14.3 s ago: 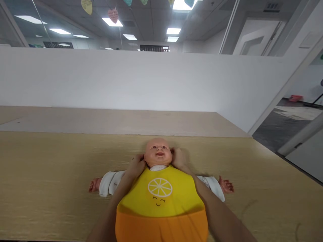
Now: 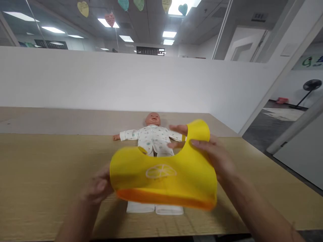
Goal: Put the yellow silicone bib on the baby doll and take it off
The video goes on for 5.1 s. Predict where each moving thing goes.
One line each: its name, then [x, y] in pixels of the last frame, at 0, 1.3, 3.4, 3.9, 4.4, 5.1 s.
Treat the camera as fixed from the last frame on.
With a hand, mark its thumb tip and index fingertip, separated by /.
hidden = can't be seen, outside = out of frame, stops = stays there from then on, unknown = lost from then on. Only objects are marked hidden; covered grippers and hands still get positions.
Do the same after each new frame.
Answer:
yellow silicone bib with orange pocket: [164, 176] [153, 134] [155, 141] stops
left hand: [106, 171]/[133, 163] [146, 122]/[148, 123] [146, 125]/[145, 120] [146, 124]/[143, 118] [145, 121]/[143, 119] [147, 123]/[145, 121]
right hand: [190, 140]/[174, 129] [162, 123]/[161, 122] unknown

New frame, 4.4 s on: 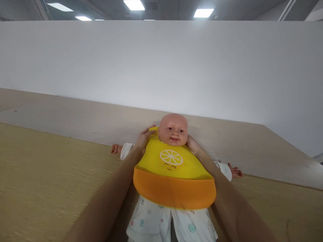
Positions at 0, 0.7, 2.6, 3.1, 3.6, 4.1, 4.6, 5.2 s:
left hand: [157, 132]/[155, 126] [160, 136]/[158, 130] [157, 132]/[161, 133] [159, 132]/[159, 135] [161, 137]/[156, 140] [158, 137]/[151, 141] [156, 136]/[153, 136] [160, 134]/[158, 137]

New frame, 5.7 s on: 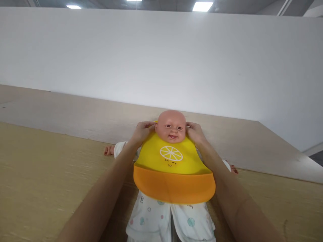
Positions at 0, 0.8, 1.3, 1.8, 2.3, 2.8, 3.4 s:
left hand: [160, 126]/[160, 127] [155, 134]/[158, 134] [155, 135]/[158, 129] [156, 136]/[158, 127] [155, 135]/[155, 124] stops
right hand: [183, 129]/[177, 127] [182, 135]/[179, 137] [181, 139]/[175, 136] [177, 136]/[172, 133] [179, 135]/[172, 131] stops

